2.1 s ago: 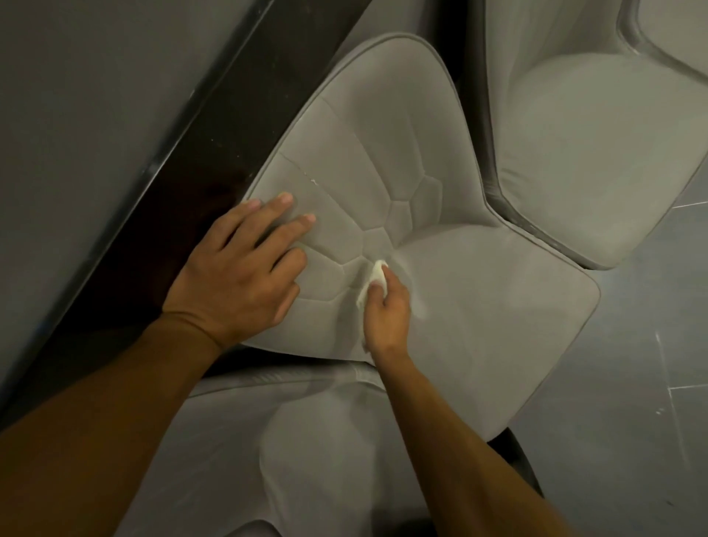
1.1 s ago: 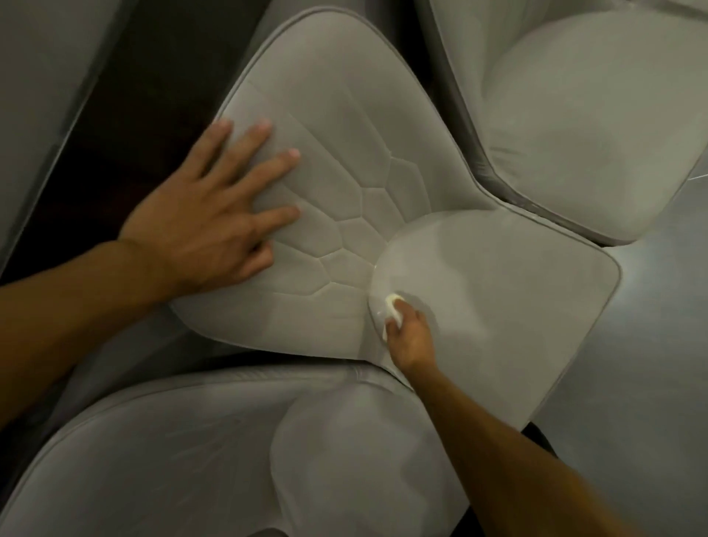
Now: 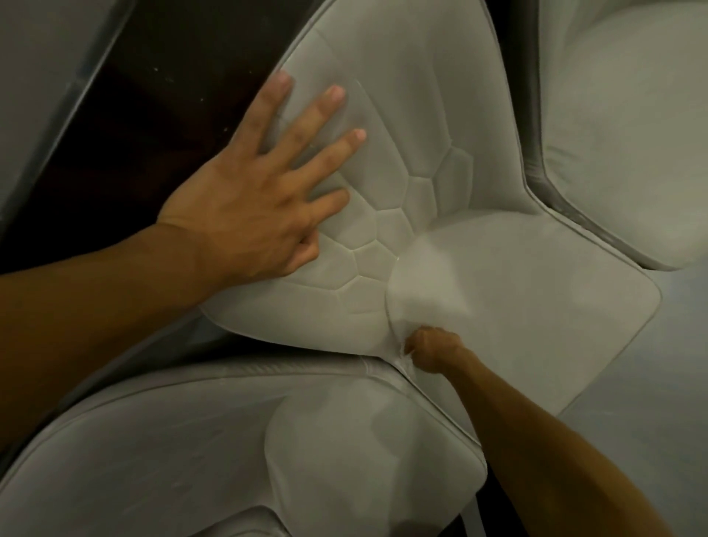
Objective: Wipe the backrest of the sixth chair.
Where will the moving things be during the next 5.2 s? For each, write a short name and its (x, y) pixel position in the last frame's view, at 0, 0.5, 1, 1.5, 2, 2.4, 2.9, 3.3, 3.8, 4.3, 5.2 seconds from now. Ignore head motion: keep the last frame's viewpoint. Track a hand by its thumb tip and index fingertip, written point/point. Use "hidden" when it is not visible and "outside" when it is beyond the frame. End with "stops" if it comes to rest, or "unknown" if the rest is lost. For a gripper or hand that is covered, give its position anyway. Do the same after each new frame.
small pale yellow cloth: (406, 348) (388, 264) (389, 278) (381, 273) (350, 258) (356, 248) (397, 186) (441, 181) (457, 160) (445, 166) (390, 256)
left hand: (328, 238)/(353, 177) (328, 240)/(357, 177) (329, 241)/(361, 176) (329, 241)/(358, 178) (330, 241)/(363, 173) (329, 241)/(362, 176) (330, 242)/(363, 181) (317, 226)/(345, 176) (320, 226)/(344, 171) (321, 227)/(348, 174) (328, 238)/(359, 173)
right hand: (414, 355)/(402, 348) (389, 278)/(389, 250) (391, 276)/(401, 262) (388, 282)/(385, 254) (349, 270)/(350, 249) (366, 262)/(356, 246) (404, 216)/(399, 191) (438, 198)/(445, 175) (454, 187)/(460, 156) (443, 184)/(460, 155) (394, 273)/(387, 253)

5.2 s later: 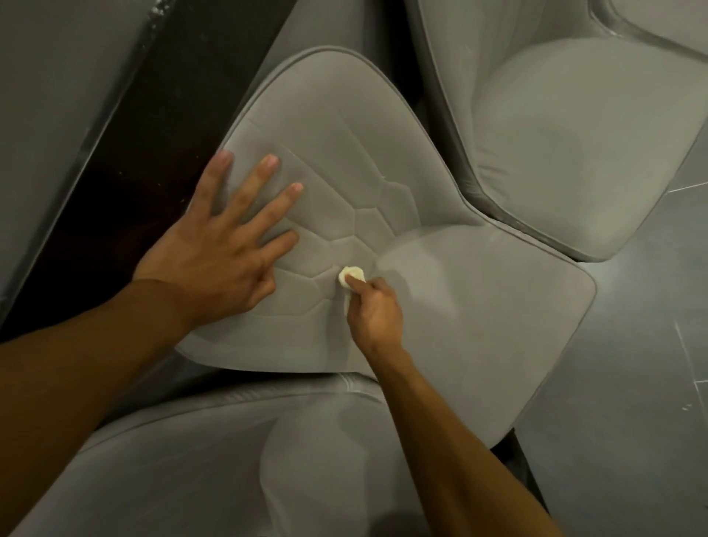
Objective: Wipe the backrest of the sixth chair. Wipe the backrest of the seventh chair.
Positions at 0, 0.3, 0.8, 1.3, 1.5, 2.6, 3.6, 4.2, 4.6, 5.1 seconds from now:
small pale yellow cloth: (351, 279) (310, 262) (412, 353) (394, 369) (387, 333) (391, 333) (364, 326) (446, 327) (439, 234) (463, 131)
left hand: (283, 274)/(304, 216) (284, 277)/(306, 217) (284, 277)/(307, 218) (284, 275)/(301, 221) (284, 276)/(302, 220) (284, 274)/(303, 219) (281, 273)/(305, 215) (282, 274)/(306, 218) (271, 271)/(293, 212) (284, 257)/(285, 219)
right hand: (356, 293)/(348, 276) (313, 280)/(312, 250) (413, 363)/(413, 355) (395, 371)/(394, 363) (388, 348)/(386, 334) (392, 352)/(388, 336) (368, 335)/(359, 319) (449, 323)/(441, 300) (446, 240)/(429, 220) (474, 152)/(457, 126)

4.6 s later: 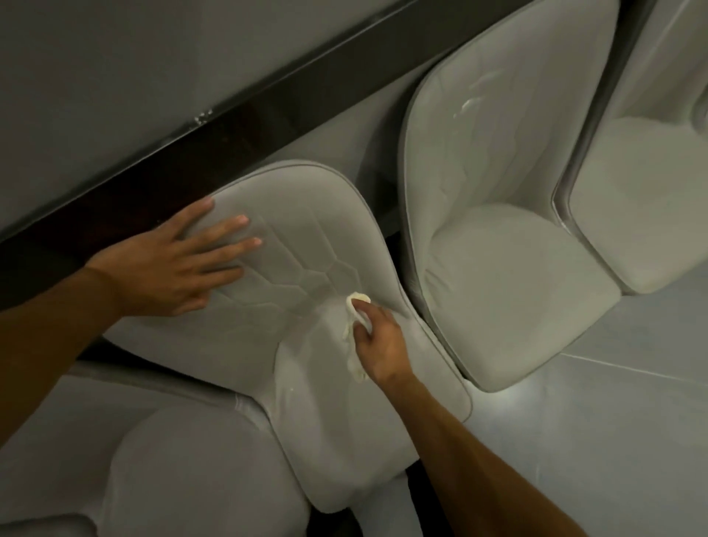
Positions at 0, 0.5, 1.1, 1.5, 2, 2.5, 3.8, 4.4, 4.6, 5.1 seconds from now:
small pale yellow cloth: (357, 319) (401, 256) (502, 128) (471, 156) (460, 157) (489, 122) (464, 109) (466, 104) (459, 143) (463, 115)
left hand: (207, 292)/(246, 257) (219, 290)/(237, 259) (437, 133)/(453, 101) (440, 136)/(432, 120) (433, 148)/(430, 125) (431, 146)/(431, 129) (439, 142)/(450, 116) (438, 150)/(457, 132) (438, 154)/(442, 154) (443, 155)/(441, 151)
right hand: (359, 326)/(356, 304) (401, 276)/(400, 250) (492, 153)/(500, 123) (477, 171)/(459, 151) (467, 178)/(456, 151) (486, 138)/(487, 113) (466, 121)/(462, 106) (469, 127)/(461, 108) (464, 160)/(452, 142) (468, 133)/(464, 117)

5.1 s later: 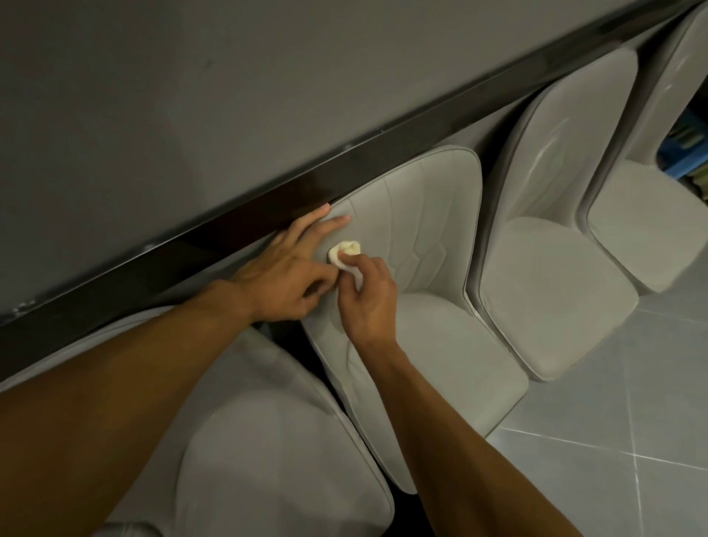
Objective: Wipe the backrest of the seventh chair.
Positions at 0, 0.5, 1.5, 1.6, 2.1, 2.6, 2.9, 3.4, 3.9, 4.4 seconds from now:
small pale yellow cloth: (344, 255) (374, 237) (417, 205) (412, 236) (435, 214) (430, 251) (448, 208) (337, 329) (342, 338) (345, 335)
left hand: (323, 294)/(318, 293) (318, 290)/(344, 263) (326, 295)/(340, 268) (327, 295)/(339, 266) (323, 291)/(338, 265) (324, 280)/(337, 263) (322, 275)/(335, 262) stops
right hand: (349, 271)/(346, 255) (385, 241)/(393, 221) (423, 203)/(435, 183) (422, 231)/(426, 217) (446, 213)/(447, 207) (446, 241)/(449, 235) (463, 200)/(475, 193) (344, 312)/(343, 317) (352, 324)/(353, 320) (358, 321)/(356, 321)

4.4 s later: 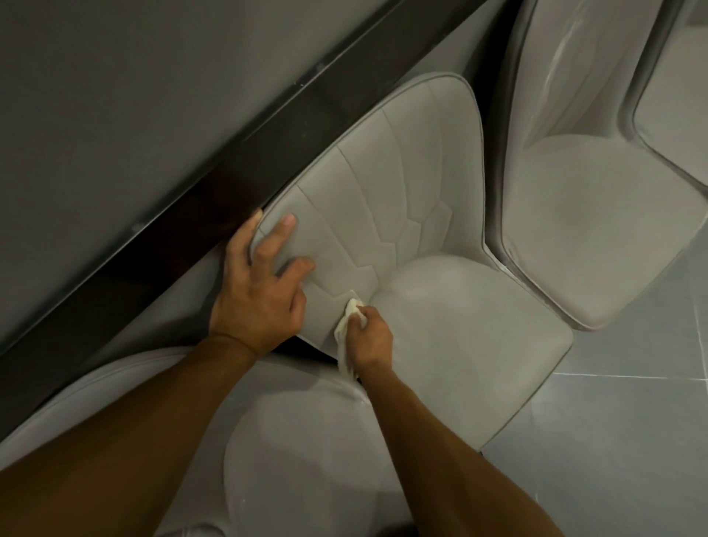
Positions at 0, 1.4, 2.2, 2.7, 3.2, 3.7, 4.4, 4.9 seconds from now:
small pale yellow cloth: (347, 328) (359, 320) (351, 329) (354, 320) (352, 316) (350, 307) (371, 283) (379, 276)
right hand: (358, 311)/(358, 309) (365, 313)/(366, 306) (353, 323)/(351, 318) (357, 322)/(359, 310) (353, 324)/(358, 309) (351, 314)/(351, 298) (378, 288)/(383, 275) (385, 285)/(391, 270)

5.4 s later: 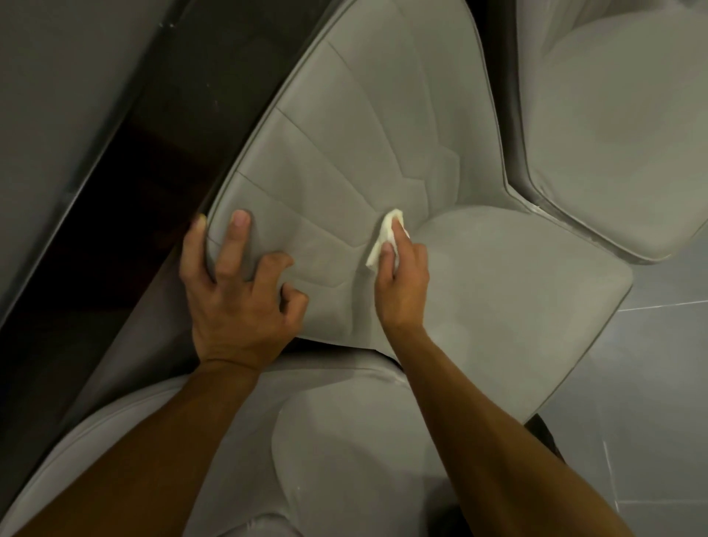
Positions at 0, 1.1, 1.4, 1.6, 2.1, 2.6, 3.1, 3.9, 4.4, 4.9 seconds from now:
small pale yellow cloth: (386, 236) (392, 228) (409, 266) (407, 289) (425, 235) (411, 196) (417, 194) (449, 207) (437, 220) (396, 275)
left hand: (276, 272)/(271, 254) (278, 272)/(266, 255) (280, 279)/(275, 260) (290, 313)/(277, 268) (403, 101)/(425, 55) (412, 96)/(418, 60) (408, 102)/(418, 56) (412, 97)/(424, 53) stops
right hand: (392, 246)/(400, 223) (395, 229)/(398, 219) (414, 263)/(412, 255) (421, 266)/(412, 263) (431, 223)/(440, 202) (417, 193)/(425, 174) (426, 189)/(438, 177) (461, 200)/(452, 216) (445, 223)/(451, 211) (402, 284)/(402, 268)

